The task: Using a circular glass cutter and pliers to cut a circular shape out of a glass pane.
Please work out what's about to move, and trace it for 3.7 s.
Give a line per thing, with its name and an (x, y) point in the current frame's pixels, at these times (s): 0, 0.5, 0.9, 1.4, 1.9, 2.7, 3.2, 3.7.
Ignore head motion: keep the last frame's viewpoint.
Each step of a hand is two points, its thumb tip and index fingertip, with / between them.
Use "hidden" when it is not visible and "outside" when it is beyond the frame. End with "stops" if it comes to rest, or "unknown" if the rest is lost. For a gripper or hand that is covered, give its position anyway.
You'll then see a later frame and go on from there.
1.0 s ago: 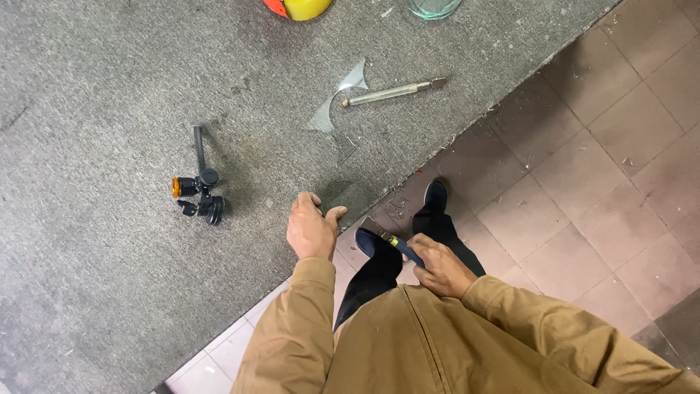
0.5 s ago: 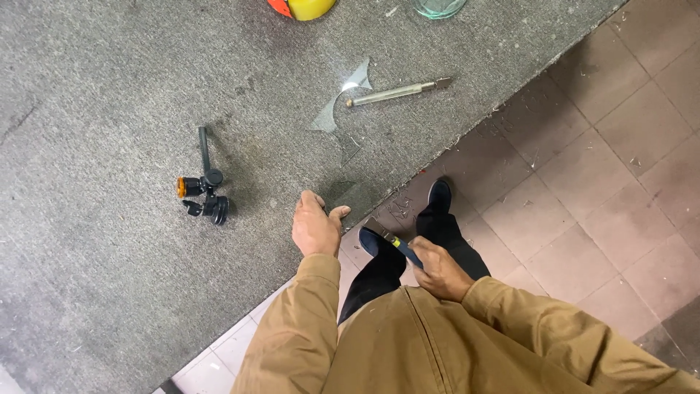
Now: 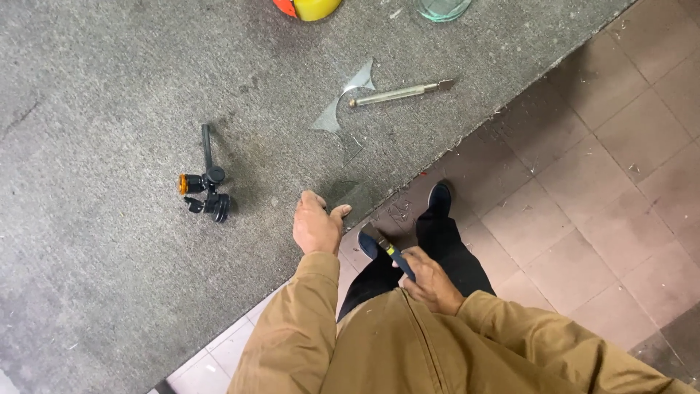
blue-handled pliers: (394, 254) (392, 253) (406, 261) (421, 257) (399, 248) (398, 248) (469, 227) (569, 51)
clear round-cut glass piece: (350, 204) (350, 206) (355, 204) (339, 199) (345, 208) (345, 208) (342, 208) (399, 39)
left hand: (349, 210)/(322, 207) (348, 210)/(322, 207) (350, 209)/(339, 207) (354, 195)/(348, 180) (341, 204)/(321, 196) (344, 204)/(322, 197) (347, 215)/(333, 208) (400, 41)/(401, 37)
right hand: (405, 279)/(398, 260) (399, 269)/(394, 264) (419, 278)/(410, 276) (442, 276)/(428, 274) (419, 270)/(412, 265) (412, 262)/(406, 261) (478, 259)/(464, 240) (562, 87)/(572, 66)

